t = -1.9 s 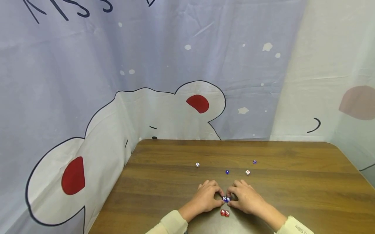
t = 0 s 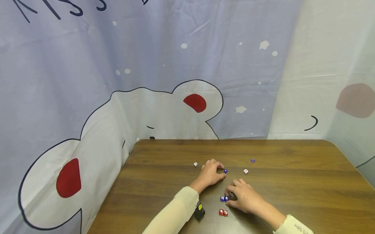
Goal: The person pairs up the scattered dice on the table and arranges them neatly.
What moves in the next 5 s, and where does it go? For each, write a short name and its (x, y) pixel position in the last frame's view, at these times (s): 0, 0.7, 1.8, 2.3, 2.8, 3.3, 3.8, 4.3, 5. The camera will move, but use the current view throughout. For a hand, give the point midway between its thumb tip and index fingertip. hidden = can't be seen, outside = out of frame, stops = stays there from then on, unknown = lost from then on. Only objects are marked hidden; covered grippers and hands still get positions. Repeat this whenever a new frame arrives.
small blue die: (226, 171) (226, 171) (224, 174) (222, 177) (221, 181) (222, 185) stops
left hand: (222, 171) (223, 171) (221, 174) (219, 177) (219, 181) (219, 184) stops
right hand: (225, 199) (225, 199) (224, 199) (224, 199) (224, 199) (224, 199) (225, 199) (229, 190) (248, 162)

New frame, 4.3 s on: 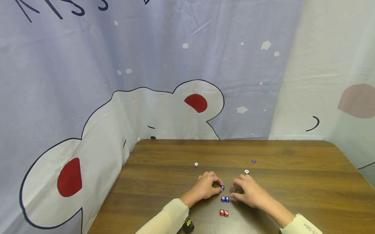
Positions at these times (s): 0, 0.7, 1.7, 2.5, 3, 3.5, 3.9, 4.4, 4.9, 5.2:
small purple-blue die: (254, 161) (254, 161) (253, 160) (254, 161) (256, 166) (256, 173) (253, 179) (248, 185) (242, 186) (239, 186)
right hand: (229, 191) (249, 163) (251, 161) (252, 162) (253, 166) (252, 174) (250, 180) (245, 185) (239, 187) (236, 187)

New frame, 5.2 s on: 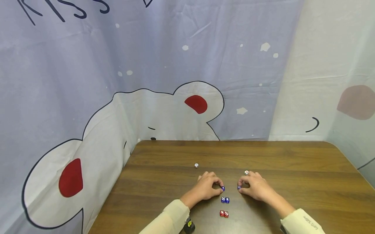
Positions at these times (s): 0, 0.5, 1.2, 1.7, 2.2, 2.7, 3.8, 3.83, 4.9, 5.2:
small purple-blue die: (239, 187) (234, 189) (229, 189) stops
white die showing six: (196, 166) (196, 166) (196, 166) (196, 166) (196, 166) hidden (196, 165) (196, 165) (201, 166) (204, 168)
left hand: (220, 188) (221, 188) (221, 187) (221, 187) (221, 188) (213, 174) (194, 164) (194, 164) (199, 167) (202, 169)
right hand: (236, 188) (232, 189) (227, 190) stops

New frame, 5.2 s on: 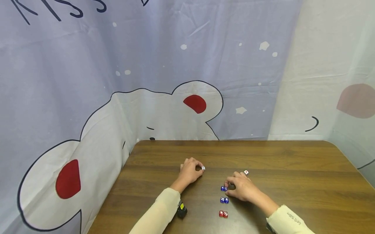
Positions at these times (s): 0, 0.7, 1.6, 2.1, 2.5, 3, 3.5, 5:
white die showing six: (203, 168) (209, 172) (216, 175) (218, 176) (219, 177) (220, 178) (222, 179) (225, 179)
white die showing one: (246, 172) (246, 172) (246, 172) (246, 172) (246, 172) (245, 174) (240, 178) (230, 180)
left hand: (201, 168) (207, 172) (213, 175) (216, 176) (217, 177) (218, 178) (220, 179) (222, 179)
right hand: (225, 190) (226, 186) (241, 172) (242, 172) (243, 172) (242, 175) (237, 179) (227, 181)

